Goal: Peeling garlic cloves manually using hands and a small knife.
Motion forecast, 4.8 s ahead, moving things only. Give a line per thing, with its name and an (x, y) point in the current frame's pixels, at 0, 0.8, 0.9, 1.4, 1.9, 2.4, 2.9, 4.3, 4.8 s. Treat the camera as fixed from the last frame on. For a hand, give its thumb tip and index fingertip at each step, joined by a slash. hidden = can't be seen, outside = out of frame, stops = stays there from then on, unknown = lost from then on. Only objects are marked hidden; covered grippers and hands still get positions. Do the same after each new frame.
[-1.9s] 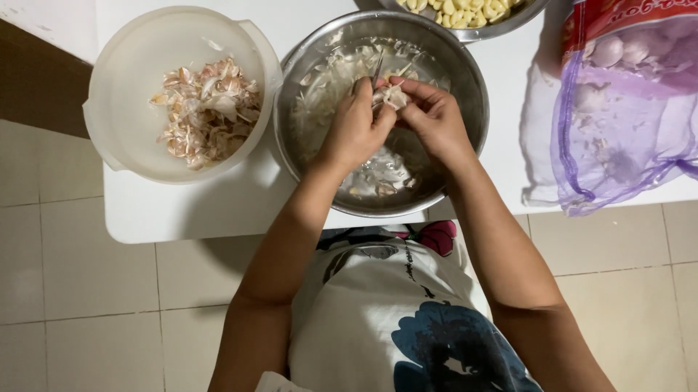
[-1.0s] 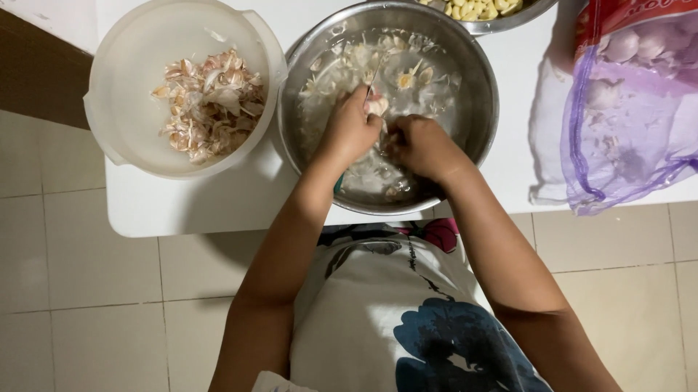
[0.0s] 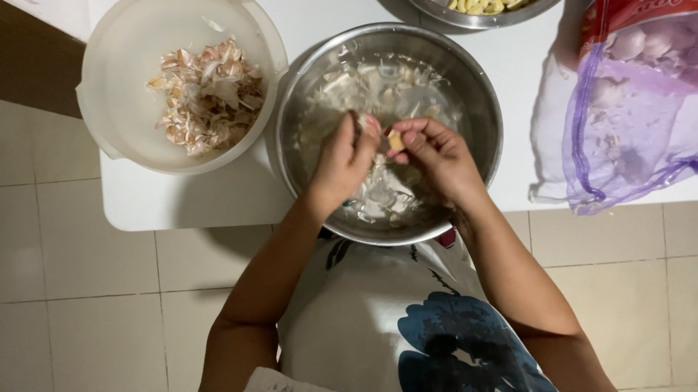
small knife with teal handle: hidden (400, 121) (399, 122) (397, 133) (399, 121) (394, 129) (396, 123) (366, 100) (371, 103)
cluster of garlic cloves: (395, 142) (416, 113) (418, 112) (412, 113) (415, 114) (402, 121) (400, 120) (419, 130) (415, 112)
left hand: (375, 130)/(375, 130) (396, 132)/(402, 102) (397, 136)/(399, 97) (400, 140)/(408, 107) (400, 129)/(401, 110) (396, 138)/(399, 116) (396, 130)/(397, 118) (366, 104)/(365, 95) (375, 117)/(379, 89)
right hand: (406, 131)/(398, 124) (412, 119)/(415, 104) (417, 117)/(419, 104) (419, 114)/(414, 101) (413, 115)/(415, 97) (408, 120)/(404, 105) (406, 123)/(404, 109) (427, 121)/(418, 104) (427, 119)/(421, 92)

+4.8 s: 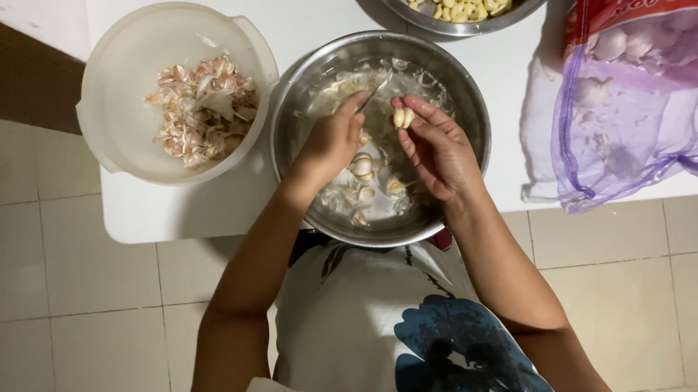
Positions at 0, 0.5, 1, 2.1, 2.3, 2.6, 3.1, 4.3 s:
small knife with teal handle: (359, 109) (395, 132) (390, 129) (398, 136) (399, 136) (402, 128) (393, 132) (386, 135)
left hand: (363, 123)/(366, 95) (393, 142)/(397, 106) (386, 137)/(395, 109) (387, 154)/(397, 114) (393, 152)/(400, 111) (392, 148)/(403, 110) (387, 148)/(399, 111) (382, 148)/(395, 116)

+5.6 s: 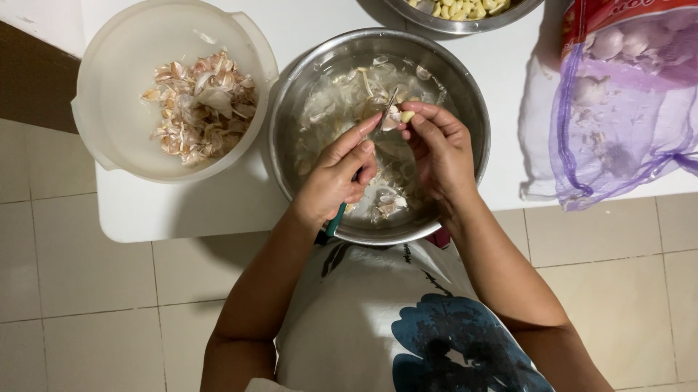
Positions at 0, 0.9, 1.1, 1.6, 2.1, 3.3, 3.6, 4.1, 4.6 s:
small knife with teal handle: (369, 146) (351, 147) (355, 141) (375, 136) (368, 134) (371, 125) (358, 146) (368, 137) (344, 150)
cluster of garlic cloves: (401, 117) (379, 101) (382, 105) (390, 109) (388, 108) (386, 112) (385, 114) (386, 114) (394, 113)
left hand: (368, 143)/(377, 113) (352, 129)/(359, 97) (361, 139)/(360, 95) (368, 149)/(378, 113) (365, 137)/(374, 103) (363, 139)/(369, 109) (357, 134)/(367, 110) (363, 139)/(374, 108) (344, 136)/(354, 106)
right hand: (414, 117)/(409, 102) (388, 108)/(378, 89) (390, 113)/(390, 89) (391, 120)/(396, 96) (398, 117)/(397, 93) (388, 124)/(395, 103) (395, 112)/(392, 93) (390, 121)/(394, 97) (406, 114)/(397, 96)

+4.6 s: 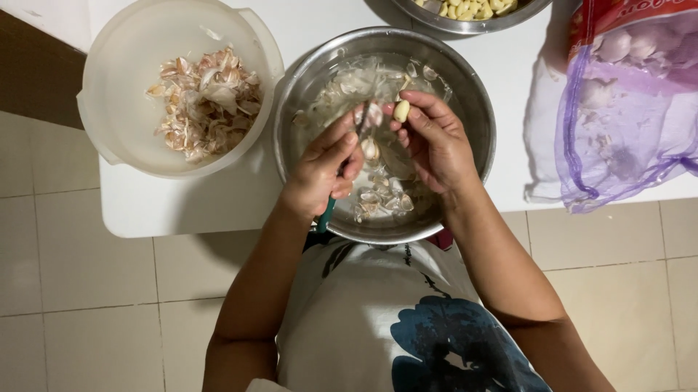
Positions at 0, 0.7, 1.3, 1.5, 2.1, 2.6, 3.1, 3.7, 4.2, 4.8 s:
small knife with teal handle: (350, 148) (386, 135) (389, 129) (374, 128) (205, 98) (201, 102) (201, 93) (368, 118) (374, 130) (376, 133)
cluster of garlic cloves: (401, 111) (399, 112) (404, 111) (402, 110) (421, 61) hidden hidden hidden hidden hidden
left hand: (350, 134)/(361, 104) (376, 141)/(390, 102) (381, 138)/(397, 101) (366, 128)/(380, 94) (201, 105)/(181, 70) (195, 103)/(190, 113) (214, 93)/(206, 70) (359, 124)/(363, 95) (375, 137)/(384, 93) (377, 144)/(385, 108)
right hand: (413, 112)/(404, 94) (410, 116)/(402, 98) (409, 112)/(402, 97) (410, 116)/(401, 96) (426, 65)/(421, 49) (388, 122)/(366, 110) (373, 121)/(371, 110) (399, 102)/(390, 89) (399, 116)/(391, 102) (401, 113)/(388, 98)

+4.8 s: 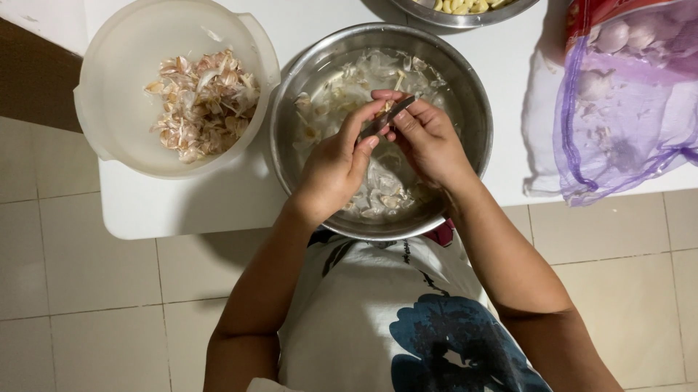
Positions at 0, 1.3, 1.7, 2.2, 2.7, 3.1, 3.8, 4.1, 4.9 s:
small knife with teal handle: (371, 130) (387, 117) (385, 116) (386, 115) (382, 126) (391, 126) (367, 121) (362, 116) (353, 118)
cluster of garlic cloves: (388, 107) (399, 111) (397, 113) (400, 110) (402, 113) (400, 110) (405, 115) (407, 114) (391, 111)
left hand: (372, 141)/(379, 104) (389, 124)/(390, 106) (385, 120)/(387, 109) (387, 119)/(389, 107) (382, 121)/(388, 112) (391, 132)/(394, 102) (371, 113)/(381, 95) (368, 109)/(379, 90) (379, 117)/(374, 101)
right hand: (397, 110)/(384, 94) (397, 115)/(393, 91) (394, 111)/(389, 91) (399, 111)/(391, 87) (406, 112)/(399, 94) (409, 111)/(406, 93) (408, 115)/(409, 89) (416, 115)/(406, 94) (392, 118)/(394, 92)

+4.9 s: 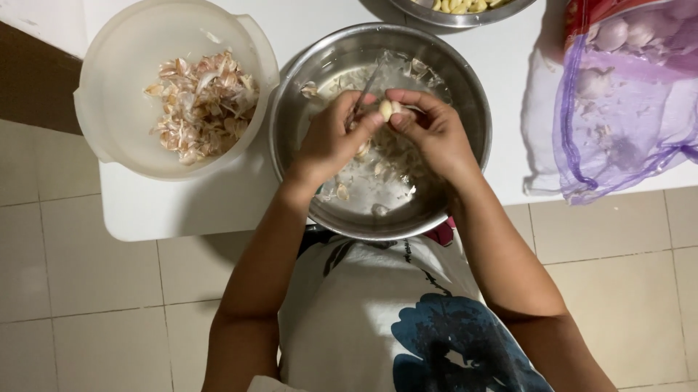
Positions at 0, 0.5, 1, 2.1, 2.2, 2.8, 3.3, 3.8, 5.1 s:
small knife with teal handle: (351, 118) (355, 115) (353, 117) (391, 127) (391, 125) (371, 146) (386, 129) (387, 129) (362, 128)
cluster of garlic cloves: (389, 110) (387, 112) (381, 104) (411, 104) (411, 103) (405, 108) stops
left hand: (377, 117)/(372, 101) (380, 122)/(378, 100) (376, 117)/(376, 96) (389, 133)/(407, 99) (388, 132)/(406, 101) (376, 128)/(387, 102) (388, 135)/(396, 98) (386, 139)/(397, 100) (360, 129)/(368, 96)
right hand: (390, 117)/(391, 91) (390, 120)/(391, 96) (407, 117)/(391, 92) (410, 109)/(411, 90) (410, 108)/(411, 89) (409, 112)/(407, 92) (402, 120)/(412, 99) (400, 121)/(412, 101) (414, 115)/(403, 92)

